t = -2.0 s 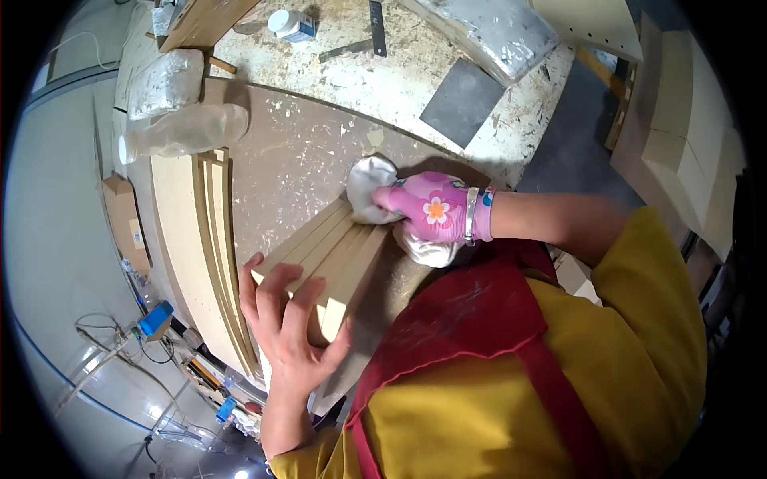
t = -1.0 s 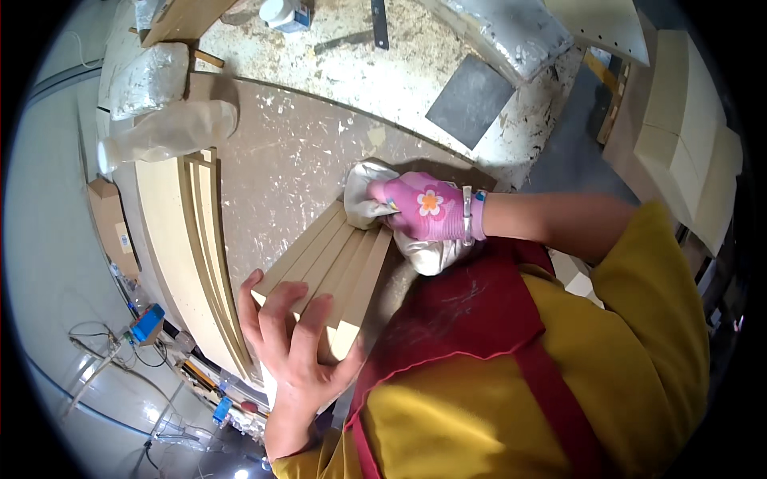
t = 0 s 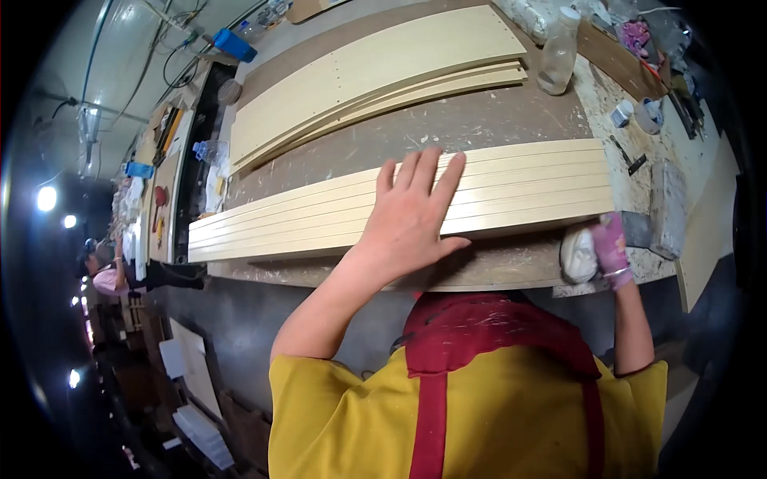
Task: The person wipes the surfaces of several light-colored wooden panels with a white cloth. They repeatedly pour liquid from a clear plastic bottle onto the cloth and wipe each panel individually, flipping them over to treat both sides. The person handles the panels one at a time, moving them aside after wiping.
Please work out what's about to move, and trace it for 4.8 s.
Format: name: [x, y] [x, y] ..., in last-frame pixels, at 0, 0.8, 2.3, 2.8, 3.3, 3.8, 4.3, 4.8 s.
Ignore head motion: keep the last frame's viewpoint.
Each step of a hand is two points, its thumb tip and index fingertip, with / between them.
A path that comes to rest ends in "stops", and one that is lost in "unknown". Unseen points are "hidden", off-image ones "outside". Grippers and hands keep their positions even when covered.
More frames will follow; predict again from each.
white cloth: [579, 255] [464, 152] [241, 205] [235, 119] [422, 69] [507, 36] outside [561, 22]
bundle of light wooden panels: [413, 201] [394, 192] [378, 215] [459, 217] stops
clear plastic bottle with white cap: [557, 54] [557, 54] [557, 54] [557, 54] [557, 54] [557, 54] [557, 54] [567, 66]
left hand: [455, 241]/[451, 158] [317, 250]/[286, 180] [232, 228]/[229, 207] [207, 122]/[224, 112] [368, 34]/[374, 58] [483, 19]/[484, 18] [543, 55]/[535, 48] [573, 106]/[553, 59]
right hand: [593, 224]/[592, 204] [431, 207]/[434, 153] [441, 185]/[457, 151] [445, 164]/[452, 120] [467, 58]/[455, 59] [571, 42]/[534, 39] outside [574, 37]/[570, 6]

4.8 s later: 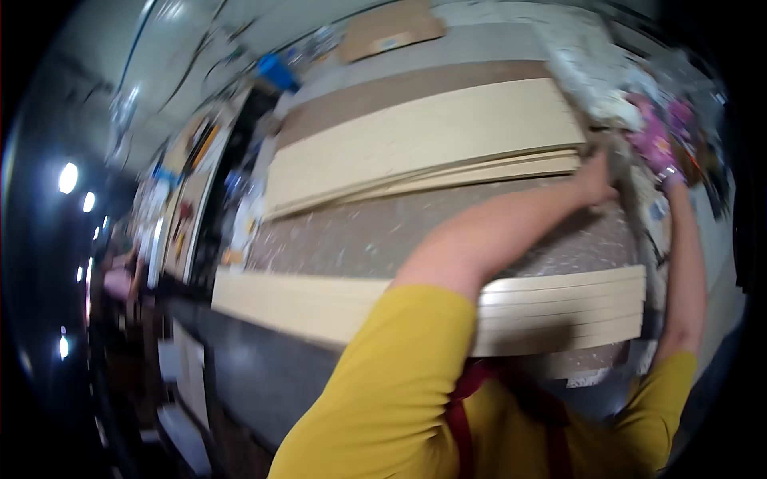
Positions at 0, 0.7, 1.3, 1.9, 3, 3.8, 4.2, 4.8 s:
white cloth: [616, 111] [517, 150] [511, 173] [527, 175] [552, 198] [226, 280] [271, 280] [252, 278]
bundle of light wooden panels: [485, 314] [485, 314] [485, 314] [485, 314] [485, 314] [378, 288] [355, 288] [375, 283]
clear plastic bottle with white cap: [614, 156] [425, 135] [406, 107] [426, 98] [473, 182] stops
left hand: [614, 200]/[601, 147] [417, 148]/[457, 114] [383, 98]/[441, 80] [396, 84]/[453, 70] [379, 199]/[379, 165] [229, 266]/[244, 256] [218, 301]/[232, 266] [252, 311]/[245, 269]
right hand: [626, 129]/[627, 95] [553, 121]/[523, 119] [541, 136]/[519, 137] [557, 136]/[535, 137] [606, 158]/[577, 148] [236, 285]/[230, 274] [285, 293]/[272, 275] [264, 289]/[253, 276]

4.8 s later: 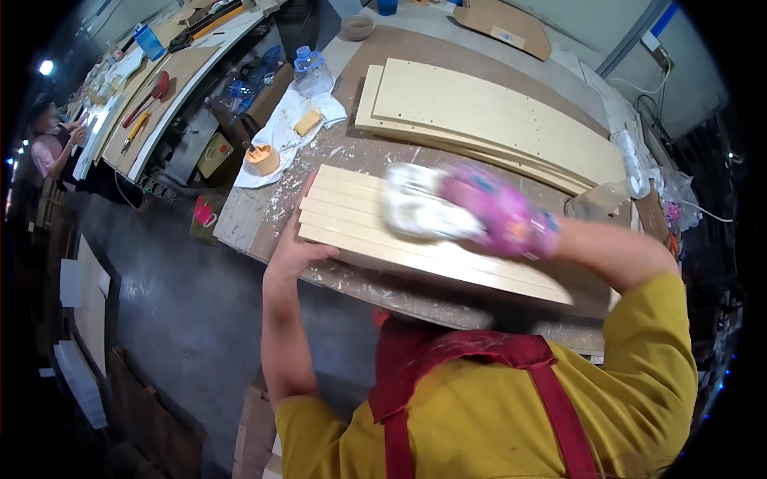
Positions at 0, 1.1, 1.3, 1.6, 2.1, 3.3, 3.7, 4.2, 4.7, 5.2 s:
white cloth: [425, 206] [464, 202] [337, 174] [586, 229] [404, 190] [590, 218] [486, 211] [548, 214] [539, 240] [473, 213]
bundle of light wooden panels: [449, 249] [451, 246] [445, 268] [459, 258] [445, 269] [456, 259] [447, 266] [458, 274] [453, 287] [466, 280]
left hand: [340, 254]/[318, 182] [328, 247]/[323, 210] [310, 248]/[310, 206] [311, 247]/[308, 206] [307, 248]/[301, 203] [296, 246]/[293, 205] [300, 249]/[296, 203] [404, 231]/[403, 178] [402, 241]/[408, 164] [404, 242]/[409, 166]
right hand: [448, 230]/[439, 203] [475, 232]/[475, 201] [363, 199]/[354, 168] [590, 252]/[597, 226] [418, 219]/[411, 181] [600, 248]/[591, 213] [495, 246]/[494, 205] [546, 227]/[540, 204] [544, 270]/[545, 241] [483, 254]/[482, 227]

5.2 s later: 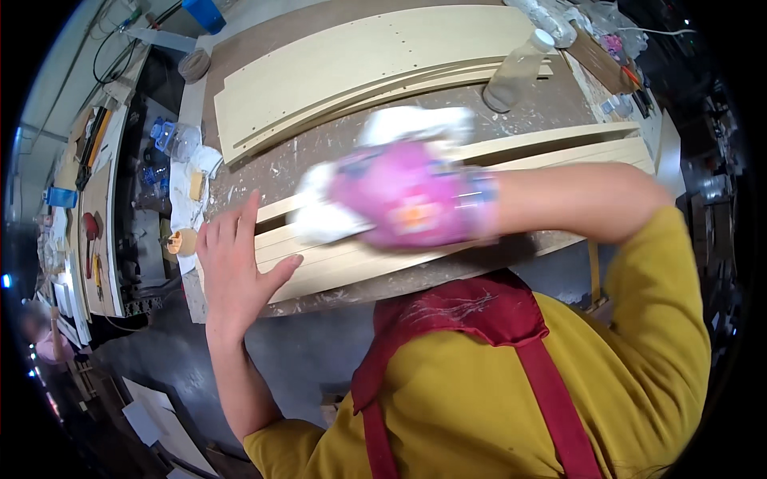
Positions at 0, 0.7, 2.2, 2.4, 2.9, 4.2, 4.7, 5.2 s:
white cloth: [336, 198] [439, 139] [206, 263] [269, 281] [226, 290] [351, 179] [209, 284] [244, 228]
bundle of light wooden panels: [425, 222] [388, 228] [378, 241] [365, 238] [383, 228] [335, 235] [373, 235] [329, 247]
left hand: [297, 262]/[253, 196] [159, 259]/[179, 230] [210, 262]/[220, 235] [207, 260]/[214, 235] [213, 256]/[223, 229] [279, 289]/[216, 238] [275, 272]/[247, 251] [244, 289]/[212, 258]
right hand: [371, 230]/[353, 204] [455, 153]/[440, 125] [259, 288]/[232, 289] [300, 290]/[271, 293] [261, 305]/[228, 299] [374, 192]/[364, 173] [235, 296]/[209, 287] [337, 249]/[281, 161]

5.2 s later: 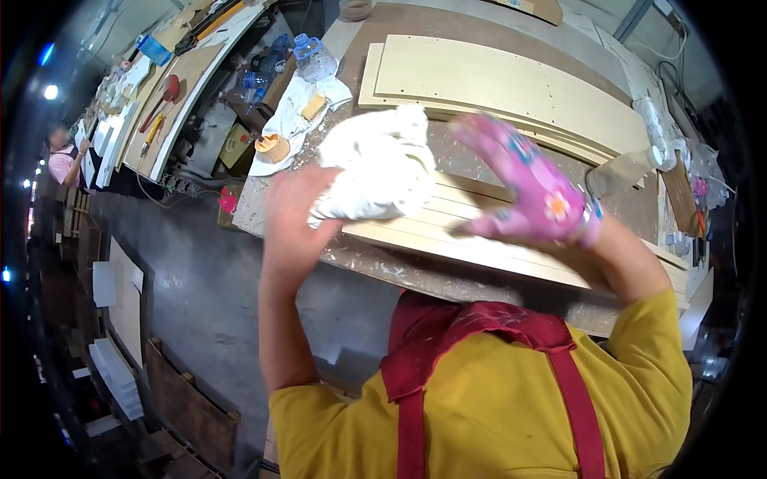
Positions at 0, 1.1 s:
white cloth: [378, 165] [319, 182]
left hand: [340, 217]/[331, 172] [346, 201]/[326, 198]
right hand: [465, 226]/[462, 132] [486, 261]/[459, 209]

